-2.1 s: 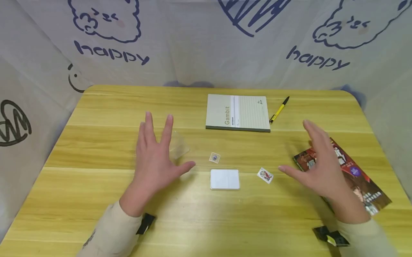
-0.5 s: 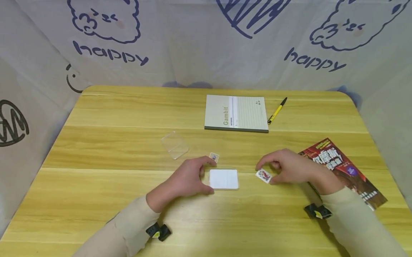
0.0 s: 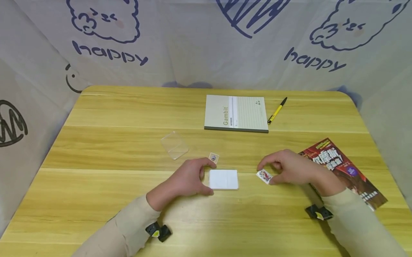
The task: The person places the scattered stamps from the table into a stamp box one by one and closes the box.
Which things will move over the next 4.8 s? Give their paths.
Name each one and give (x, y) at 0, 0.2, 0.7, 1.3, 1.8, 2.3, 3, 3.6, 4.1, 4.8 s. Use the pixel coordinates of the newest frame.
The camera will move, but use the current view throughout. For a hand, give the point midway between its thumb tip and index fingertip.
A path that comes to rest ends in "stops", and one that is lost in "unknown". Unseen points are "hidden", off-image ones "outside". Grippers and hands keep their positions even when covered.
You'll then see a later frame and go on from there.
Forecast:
white stamp with red picture: (265, 176) (265, 176) (257, 174) (234, 172) (221, 175) (219, 177) stops
right hand: (258, 175) (258, 175) (252, 172) (231, 173) (219, 175) (215, 176) (215, 177) (215, 157) (211, 156) (212, 153)

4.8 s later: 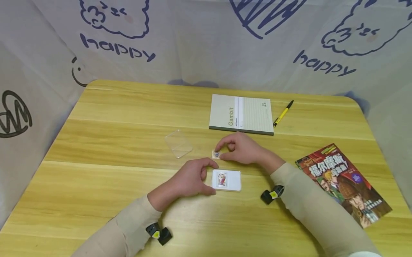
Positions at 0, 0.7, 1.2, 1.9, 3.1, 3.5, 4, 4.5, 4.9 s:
small tan stamp with blue emblem: (216, 155) (217, 155) (217, 156) (218, 156) (240, 168) (243, 178) (236, 179) stops
right hand: (216, 153) (216, 154) (216, 154) (217, 155) (238, 167) (241, 177) (234, 178) stops

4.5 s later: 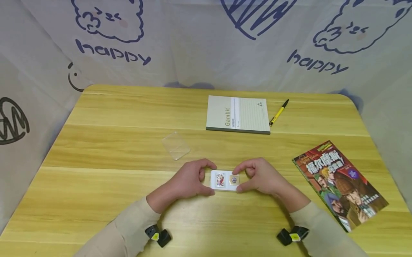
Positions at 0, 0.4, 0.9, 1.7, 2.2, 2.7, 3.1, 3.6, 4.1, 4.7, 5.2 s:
clear plastic box lid: (176, 146) (176, 146) (176, 146) (176, 146) (176, 146) (176, 145) (175, 148) (180, 146) (192, 146) (216, 154) (225, 168)
left hand: (214, 178) (214, 178) (215, 178) (168, 137) (171, 138) (170, 140) (172, 143) (172, 143) (183, 143) (206, 159) (214, 169)

